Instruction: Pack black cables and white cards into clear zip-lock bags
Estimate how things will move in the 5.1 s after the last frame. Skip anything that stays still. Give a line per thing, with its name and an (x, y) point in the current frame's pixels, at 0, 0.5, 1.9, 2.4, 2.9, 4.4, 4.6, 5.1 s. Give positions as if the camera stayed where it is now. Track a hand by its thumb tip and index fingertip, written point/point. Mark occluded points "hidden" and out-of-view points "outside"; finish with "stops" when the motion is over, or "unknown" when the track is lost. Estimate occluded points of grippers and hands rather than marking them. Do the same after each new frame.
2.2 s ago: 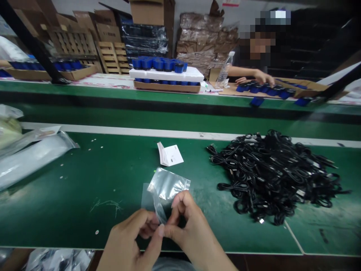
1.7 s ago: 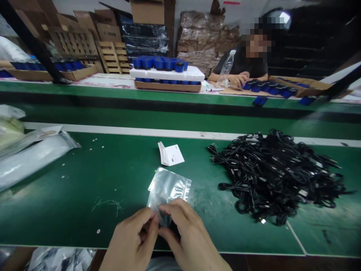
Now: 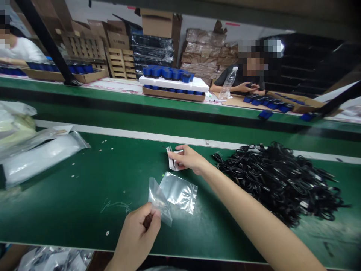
clear zip-lock bag: (160, 201) (143, 184) (160, 196) (156, 211) hidden (161, 205) (160, 201) (165, 206)
white printed card: (175, 159) (182, 180) (175, 221) (162, 214) hidden (158, 202) (157, 198) (160, 199)
coiled black cable: hidden hidden hidden hidden hidden (181, 221) (180, 219) (170, 216)
left hand: (159, 209)/(155, 229) (145, 191)/(150, 201) (163, 213)/(163, 234) (168, 229)/(174, 236) unknown
right hand: (169, 152)/(173, 148) (182, 175)/(183, 184) (178, 221)/(173, 225) (181, 216)/(174, 205) (198, 220)/(186, 210) (177, 231)/(181, 226) (184, 233)/(176, 215) (185, 222)/(176, 222)

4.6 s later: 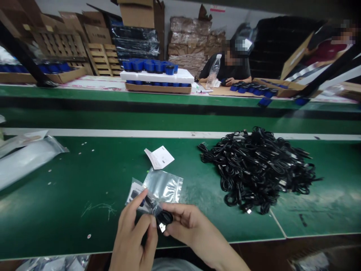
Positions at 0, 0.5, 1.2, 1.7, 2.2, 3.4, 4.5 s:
clear zip-lock bag: (141, 198) (145, 203) (157, 233) (159, 238) (158, 230) (158, 223) (164, 226)
white printed card: (138, 196) (140, 196) (156, 234) (158, 241) (157, 233) (158, 230) (165, 232)
coiled black cable: (158, 214) (149, 212) (150, 234) (155, 235) (153, 228) (153, 222) (160, 227)
left hand: (150, 223)/(156, 229) (154, 227)/(160, 237) (161, 244)/(157, 235) (168, 245)/(166, 232) (162, 223)/(163, 224) (152, 209)/(153, 212) (156, 207)/(157, 215)
right hand: (159, 227)/(156, 210) (164, 215)/(155, 217) (168, 218)/(159, 225) (170, 269)/(174, 251) (171, 240)/(173, 228) (165, 209)/(168, 221) (168, 206)/(175, 219)

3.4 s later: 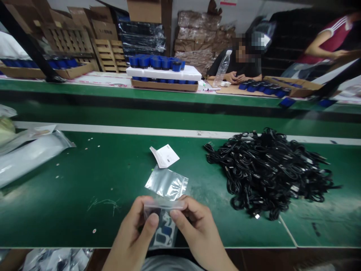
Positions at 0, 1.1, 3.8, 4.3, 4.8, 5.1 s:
clear zip-lock bag: (167, 184) (167, 184) (167, 184) (161, 189) (127, 216) (137, 211)
white printed card: (163, 230) (171, 233) hidden hidden hidden hidden
coiled black cable: (159, 222) (165, 227) hidden hidden hidden hidden
right hand: (171, 209)/(174, 222) (174, 206)/(181, 220) (157, 226)/(165, 215) (171, 204)/(161, 203) (155, 226)/(142, 232) (169, 210)/(177, 204)

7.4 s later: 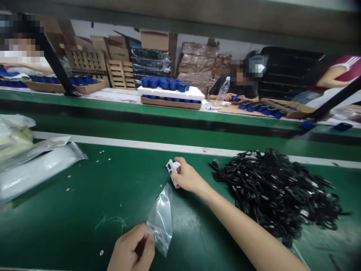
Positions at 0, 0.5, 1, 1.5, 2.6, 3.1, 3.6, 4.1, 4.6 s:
clear zip-lock bag: hidden hidden (132, 199) (135, 187) (156, 210) (156, 232) (161, 225) (160, 223) (158, 222)
white printed card: (173, 172) (172, 172) (176, 174) (145, 245) (165, 236) (159, 235) (156, 220) stops
coiled black cable: hidden hidden hidden hidden hidden hidden (228, 174) (217, 181) (186, 236)
right hand: (168, 174)/(172, 160) (164, 169)/(173, 159) (179, 168)/(181, 176) (151, 244)/(148, 224) (171, 239)/(165, 248) (169, 243)/(159, 228) (236, 180)/(229, 179) (219, 185)/(211, 178) (193, 242)/(191, 243)

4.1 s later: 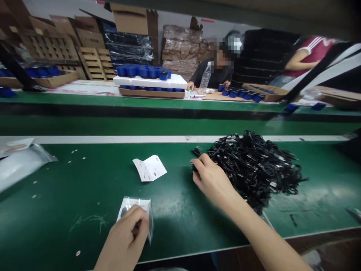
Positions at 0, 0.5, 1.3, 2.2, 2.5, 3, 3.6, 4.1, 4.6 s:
clear zip-lock bag: (135, 216) (135, 216) (141, 217) (144, 231) (145, 231) (146, 230) (147, 234) (149, 226) (156, 233)
white printed card: (134, 212) (133, 213) (138, 211) (141, 233) (143, 234) (144, 233) (146, 237) (147, 228) (154, 239)
coiled black cable: (196, 167) (165, 223) (146, 219) (137, 230) (140, 232) (142, 231) (144, 235) (149, 228) (154, 237)
left hand: (149, 215)/(143, 236) (147, 216)/(143, 234) (145, 234)/(152, 236) (142, 217)/(142, 225) (138, 211)/(140, 216) (135, 213)/(141, 217) (139, 212)/(142, 221) (148, 214)/(150, 217) (146, 216)/(150, 226)
right hand: (197, 171)/(191, 165) (171, 227)/(169, 228) (163, 230)/(157, 235) (165, 216)/(166, 228) (166, 216)/(167, 227) (167, 212)/(165, 221) (166, 214)/(165, 223) (164, 208)/(165, 218) (149, 231)/(151, 240)

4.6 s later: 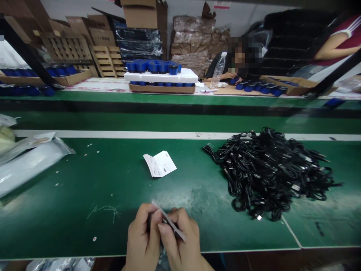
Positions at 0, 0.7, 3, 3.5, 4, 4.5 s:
clear zip-lock bag: (168, 228) (168, 230) outside hidden hidden hidden
white printed card: (166, 233) (167, 233) outside hidden hidden hidden
coiled black cable: (166, 231) (166, 232) outside hidden hidden hidden
plastic pack of zip-lock bags: (33, 164) (33, 164) (33, 164) (32, 165) (60, 180) (68, 195)
left hand: (158, 210)/(161, 220) (154, 208)/(157, 214) outside (42, 178)/(36, 167) (51, 191)/(55, 186) (43, 213)/(60, 205)
right hand: (161, 225)/(163, 234) (176, 209)/(176, 220) unknown

